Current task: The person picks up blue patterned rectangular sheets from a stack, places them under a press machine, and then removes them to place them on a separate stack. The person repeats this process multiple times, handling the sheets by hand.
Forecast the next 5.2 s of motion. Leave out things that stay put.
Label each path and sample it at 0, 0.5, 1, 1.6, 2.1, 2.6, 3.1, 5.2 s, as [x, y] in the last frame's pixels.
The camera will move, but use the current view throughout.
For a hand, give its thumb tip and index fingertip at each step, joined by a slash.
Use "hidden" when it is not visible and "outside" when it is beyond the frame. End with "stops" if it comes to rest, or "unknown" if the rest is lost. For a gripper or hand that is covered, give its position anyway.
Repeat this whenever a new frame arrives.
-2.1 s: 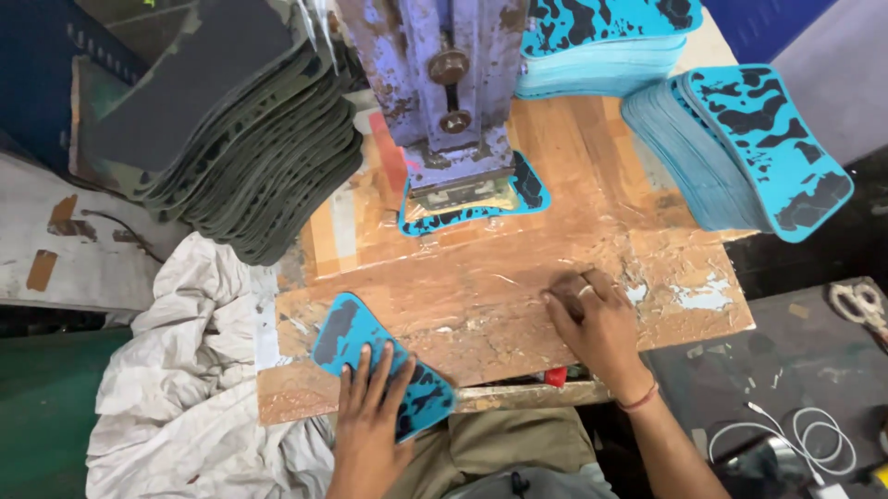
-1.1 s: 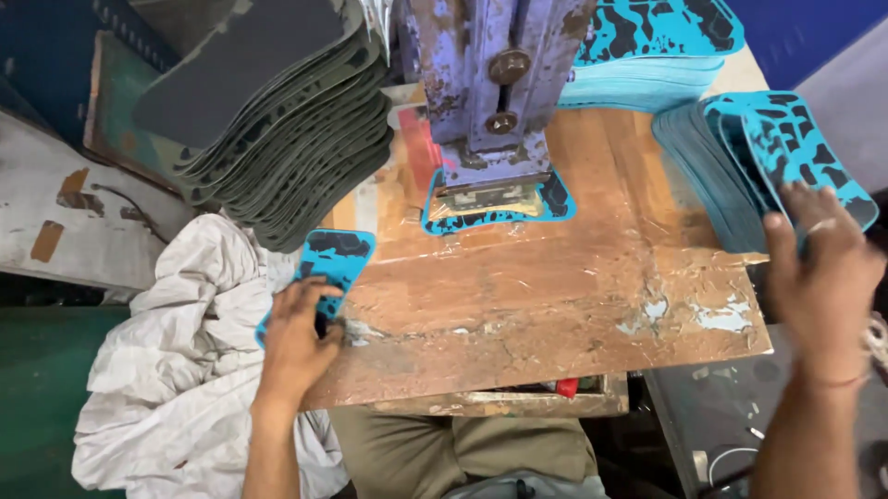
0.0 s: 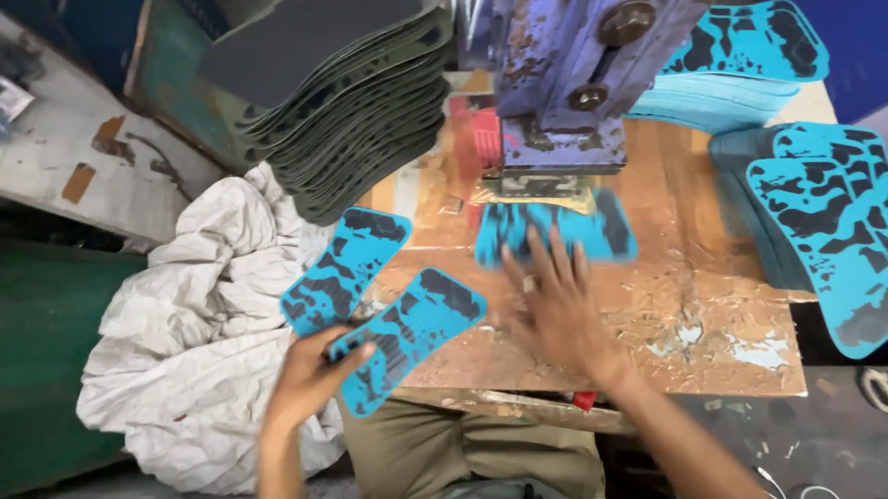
blue patterned sheet: [408, 337] [412, 327] [414, 325] [414, 323] [352, 268] [339, 275] [339, 275] hidden
blue patterned sheet: [555, 233] [535, 209] [537, 208] [537, 208] [537, 208] [537, 208] [552, 209] [425, 214]
blue patterned sheet: hidden hidden hidden hidden [694, 261] [559, 299] [557, 297] [537, 205]
left hand: [368, 355]/[368, 337] [379, 337]/[380, 321] [378, 334]/[380, 318] [376, 333]/[378, 317] [318, 294]/[317, 275] [432, 268]/[400, 223] [483, 233]/[476, 202] [453, 261]/[449, 220]
right hand: [494, 317]/[506, 251] [466, 272]/[479, 222] [516, 341]/[519, 290] [626, 336]/[662, 299] [650, 327]/[654, 298] [527, 328]/[541, 292] [509, 357]/[520, 309] [689, 308]/[729, 275]

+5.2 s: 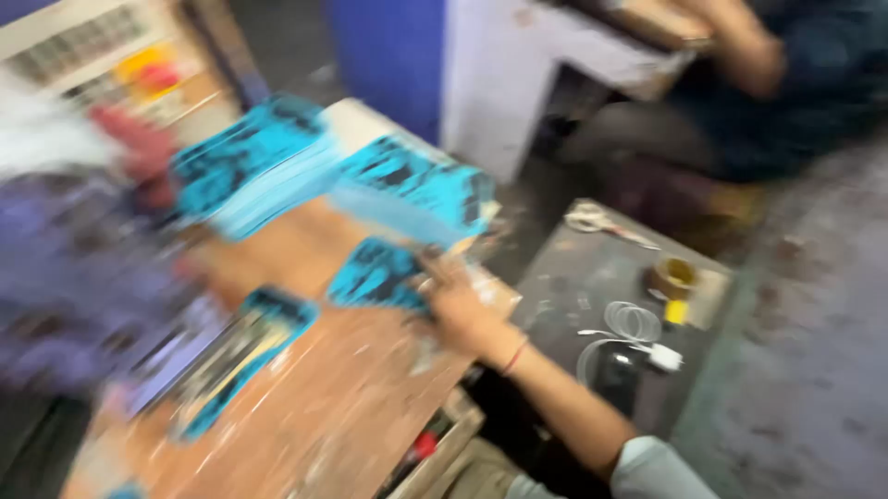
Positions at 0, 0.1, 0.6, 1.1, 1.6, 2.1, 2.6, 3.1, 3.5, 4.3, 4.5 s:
blue patterned sheet: [125, 492] outside outside outside outside outside hidden hidden hidden hidden hidden
blue patterned sheet: [247, 360] [247, 360] [247, 360] [261, 350] outside outside outside outside outside stops
blue patterned sheet: [388, 277] [394, 274] [346, 396] [328, 396] [258, 354] [253, 362] [253, 362] [253, 362] [253, 362] outside outside
blue patterned sheet: hidden hidden [403, 303] [403, 303] [403, 303] [403, 303] [403, 303] [408, 288] [318, 409] [267, 378] [246, 367]
left hand: [217, 480]/[188, 444] outside outside [235, 412]/[215, 401] outside outside outside outside [215, 479]/[154, 474] outside outside
right hand: [422, 317]/[418, 277] [418, 315]/[415, 286] [347, 438]/[348, 416] outside/[296, 460] [239, 465]/[204, 404] outside/[282, 465] [384, 413]/[368, 378] [428, 312]/[429, 304] [328, 452]/[325, 425] [281, 483]/[238, 427] [235, 478]/[200, 414]

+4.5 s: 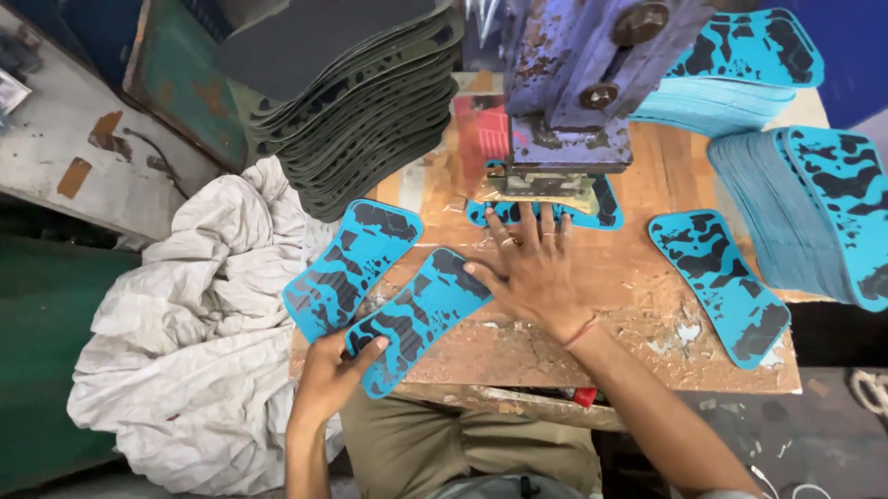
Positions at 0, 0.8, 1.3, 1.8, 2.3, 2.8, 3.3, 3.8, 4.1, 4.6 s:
blue patterned sheet: [419, 317] [360, 287] [367, 251] [346, 270] [346, 270] [346, 270] [346, 270] hidden hidden hidden
blue patterned sheet: [545, 208] [545, 206] [545, 206] [545, 206] [548, 198] [413, 330] [418, 323] [351, 269] [368, 252] [366, 255]
blue patterned sheet: [719, 286] [719, 286] [714, 262] [575, 293] [570, 292] [559, 217] [545, 206] stops
blue patterned sheet: hidden hidden hidden [719, 285] [719, 285] [719, 285] [719, 285] [719, 285] [717, 285] [576, 279]
left hand: [385, 343]/[385, 341] [335, 316]/[329, 296] [377, 295]/[325, 236] [405, 281]/[363, 229] [483, 213]/[476, 194] [373, 354]/[374, 345] [382, 342]/[382, 342] [322, 293]/[297, 258] [378, 296]/[335, 237] [374, 293]/[334, 234]
right hand: [470, 269]/[491, 209] [516, 359]/[529, 309] [694, 287]/[713, 267] [541, 327]/[558, 308] [538, 330]/[550, 305] [487, 291]/[505, 227] [488, 294]/[501, 241] [517, 371]/[525, 324] [675, 269]/[713, 248] [528, 317]/[539, 287]

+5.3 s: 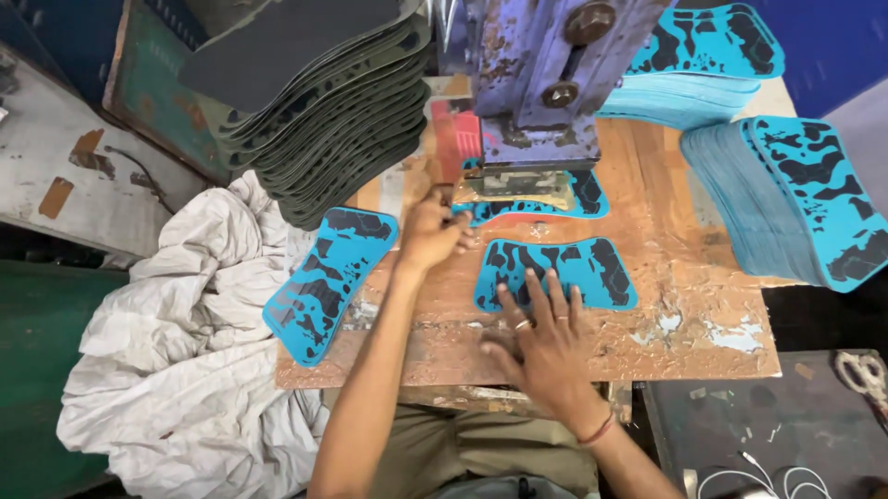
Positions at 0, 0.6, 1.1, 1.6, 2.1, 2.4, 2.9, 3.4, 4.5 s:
blue patterned sheet: [530, 200] [407, 321] [359, 315] [329, 272] [339, 273] [325, 281] [325, 281] [325, 281] hidden
blue patterned sheet: [555, 276] [523, 204] [522, 204] [522, 204] [522, 204] [522, 204] [526, 192] [402, 319] [334, 276]
blue patterned sheet: [826, 198] [826, 198] [826, 198] [819, 187] [572, 306] [550, 285] [547, 281] [530, 201] [523, 205]
left hand: [469, 215]/[458, 201] [373, 341]/[373, 334] [323, 343]/[316, 323] [329, 298]/[272, 246] [354, 302]/[312, 243] [401, 281]/[347, 231] [462, 209]/[460, 198] [368, 360]/[371, 347] [336, 304]/[275, 245]
right hand: [487, 344]/[502, 289] [447, 272]/[465, 215] [497, 352]/[509, 298] [743, 225]/[830, 190] [570, 340]/[573, 300] [525, 311]/[539, 282] [511, 317]/[521, 279] [471, 270]/[484, 209] [813, 271]/[829, 297]

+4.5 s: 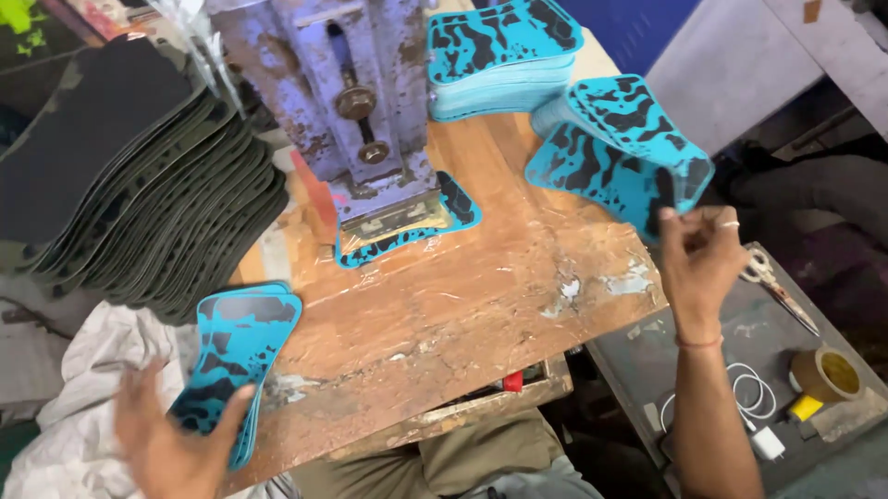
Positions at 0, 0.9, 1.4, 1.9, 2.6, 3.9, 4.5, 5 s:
blue patterned sheet: [233, 367] [218, 378] [218, 378] [218, 378] [218, 378] hidden hidden hidden
blue patterned sheet: [409, 229] [409, 229] [416, 219] [351, 365] [291, 378] [230, 366] [214, 384] [214, 384]
blue patterned sheet: [604, 177] [450, 299] [455, 298] [407, 227] [402, 228] [402, 228] [405, 215] [322, 395]
blue patterned sheet: [641, 134] [641, 134] [641, 134] [641, 134] hidden [509, 281] [446, 303] [411, 249]
left hand: [250, 392]/[155, 359] [308, 343]/[238, 311] [366, 256]/[342, 224] [311, 418]/[313, 411] [264, 424]/[264, 403] [257, 397]/[180, 349] [354, 247]/[344, 227] [294, 451]/[291, 433]
right hand: [667, 210]/[686, 228] [499, 298]/[500, 266] [431, 347]/[435, 313] [371, 314]/[361, 252] [428, 376]/[412, 327] [511, 308]/[506, 278] [425, 354]/[425, 315] [388, 340]/[379, 277]

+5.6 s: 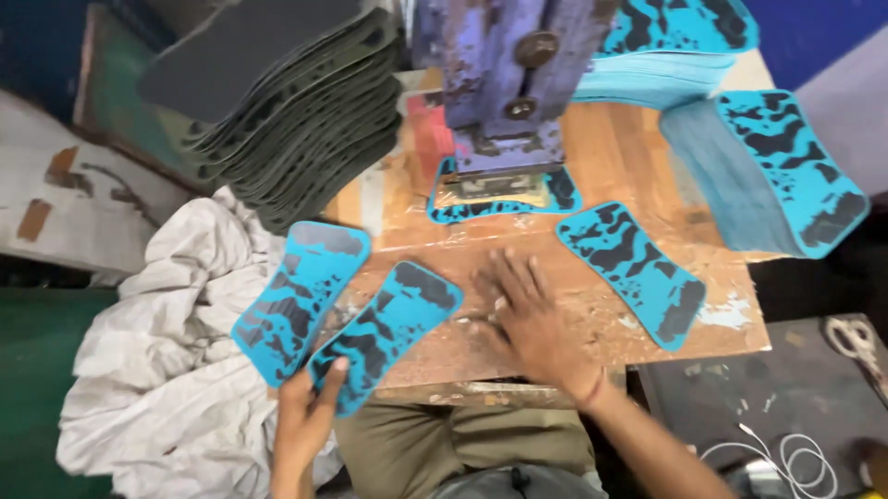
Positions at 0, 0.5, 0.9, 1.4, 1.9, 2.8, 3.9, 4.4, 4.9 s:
blue patterned sheet: [384, 334] [302, 304] [320, 276] [301, 305] [301, 305] [301, 305] hidden hidden hidden
blue patterned sheet: [504, 198] [504, 198] [504, 198] [504, 198] [510, 190] [403, 329] [281, 301] [295, 298] [295, 298]
blue patterned sheet: [631, 272] [631, 272] [583, 336] [551, 290] [547, 285] [505, 205] [502, 199] [502, 199] [512, 192]
blue patterned sheet: [794, 168] [794, 168] [794, 168] [794, 168] [794, 168] [794, 168] [696, 196] [539, 280] [535, 278]
left hand: [342, 362]/[348, 354] [267, 325]/[218, 287] [338, 313]/[282, 251] [369, 292]/[307, 242] [454, 207]/[444, 186] [371, 361]/[377, 347] [248, 334]/[236, 316] [427, 257]/[391, 217] [454, 216]/[450, 196]
right hand: [475, 328]/[481, 271] [521, 351]/[528, 306] [546, 334]/[558, 306] [511, 307]/[513, 282] [502, 321]/[503, 283] [441, 269]/[449, 219] [718, 232]/[729, 185] [512, 301]/[523, 280] [477, 350]/[490, 291]

